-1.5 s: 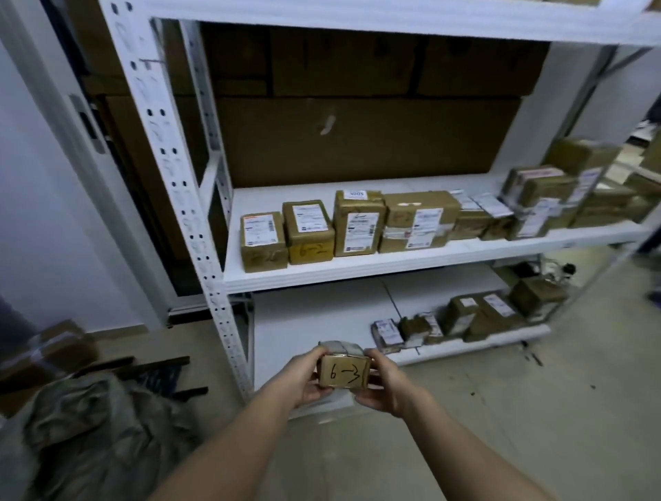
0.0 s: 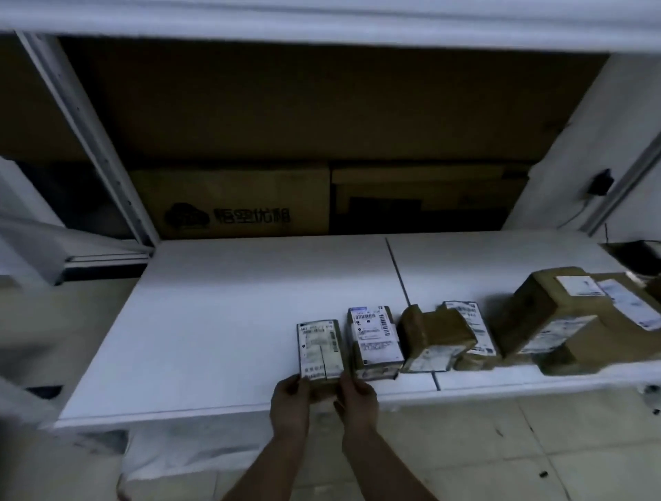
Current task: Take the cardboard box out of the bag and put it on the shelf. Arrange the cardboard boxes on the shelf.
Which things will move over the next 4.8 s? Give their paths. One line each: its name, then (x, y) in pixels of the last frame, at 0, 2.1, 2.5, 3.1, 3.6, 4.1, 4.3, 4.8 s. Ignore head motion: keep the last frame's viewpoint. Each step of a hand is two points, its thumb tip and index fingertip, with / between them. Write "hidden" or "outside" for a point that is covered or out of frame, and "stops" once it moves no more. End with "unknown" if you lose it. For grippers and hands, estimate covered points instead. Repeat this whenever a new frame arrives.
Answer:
small taped cardboard box marked 6-3: (320, 356) (325, 361) (324, 319) hidden hidden hidden hidden hidden
left hand: (306, 379)/(302, 377) (321, 365)/(295, 350) unknown
right hand: (340, 374)/(337, 380) (377, 364)/(368, 378) unknown

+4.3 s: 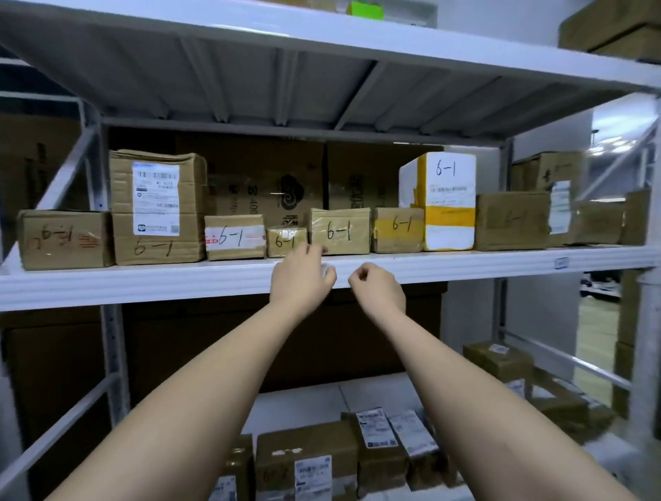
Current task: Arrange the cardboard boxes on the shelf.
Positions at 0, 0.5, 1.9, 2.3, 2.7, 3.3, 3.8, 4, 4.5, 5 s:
wide plain brown cardboard box marked 6-1: (512, 220) (512, 220) (496, 222) (497, 221) (492, 221) (494, 221) stops
left hand: (329, 260)/(322, 243) (476, 241)/(464, 216) (539, 217)/(529, 183) (538, 217)/(528, 184) (530, 216)/(522, 185) (533, 209)/(525, 181) (502, 196)/(498, 167) (456, 190)/(439, 166) (424, 207)/(404, 210) (426, 207)/(406, 210)
right hand: (356, 273)/(354, 280) (491, 243)/(485, 239) (532, 172)/(587, 142) (524, 178)/(579, 146) (535, 176)/(582, 147) (536, 175)/(583, 150) (558, 155)/(572, 134) (495, 177)/(498, 160) (475, 193)/(475, 192) (482, 196)/(478, 186)

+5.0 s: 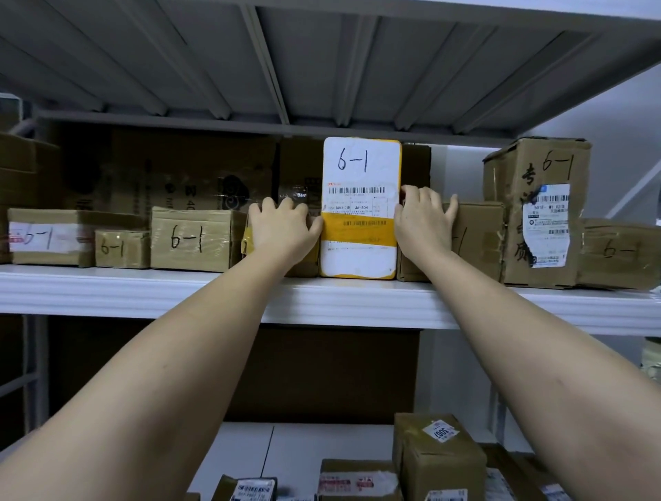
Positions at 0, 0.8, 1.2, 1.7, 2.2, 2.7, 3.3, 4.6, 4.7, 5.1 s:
left hand: (316, 214)/(300, 217) (168, 229)/(161, 196) (128, 231)/(128, 222) (132, 229)/(139, 225) (83, 206)/(82, 201) (61, 192)/(55, 171) outside outside outside outside
right hand: (403, 202)/(405, 188) (223, 219)/(222, 191) (179, 221)/(210, 208) (185, 224)/(214, 208) (175, 210)/(220, 207) (149, 184)/(181, 173) outside/(59, 140) outside outside outside

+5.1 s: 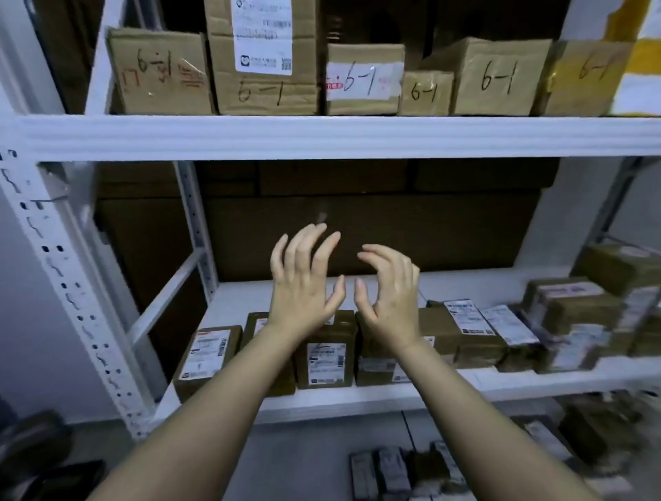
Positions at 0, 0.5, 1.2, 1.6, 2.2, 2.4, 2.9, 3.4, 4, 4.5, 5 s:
left hand: (340, 273)/(332, 231) (457, 365)/(451, 319) (596, 332)/(579, 282) (554, 350)/(524, 297) (530, 338)/(516, 309) (529, 335)/(516, 308) (520, 325)/(514, 292) (444, 343)/(441, 295) (427, 346)/(423, 301) (432, 347)/(424, 304) (425, 405)/(420, 381)
right hand: (359, 275)/(360, 252) (486, 359)/(485, 337) (612, 333)/(614, 288) (588, 319)/(578, 279) (574, 312)/(567, 274) (574, 312)/(566, 274) (559, 301)/(546, 281) (482, 356)/(465, 312) (489, 352)/(466, 318) (477, 357)/(468, 316) (479, 369)/(482, 364)

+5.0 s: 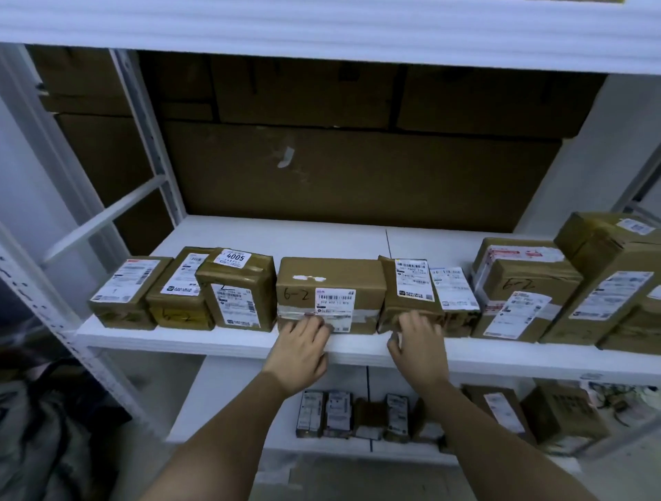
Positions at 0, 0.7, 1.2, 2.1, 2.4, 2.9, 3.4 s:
left hand: (321, 363)/(322, 338) (424, 441)/(414, 405) (467, 464)/(457, 429) (450, 420)/(448, 399) (451, 420)/(448, 400) (445, 424)/(447, 401) (386, 425)/(381, 405)
right hand: (394, 336)/(398, 331) (503, 483)/(496, 457) (522, 484)/(516, 459) (464, 447)/(464, 422) (464, 443)/(463, 420) (462, 444)/(465, 419) (431, 456)/(429, 448)

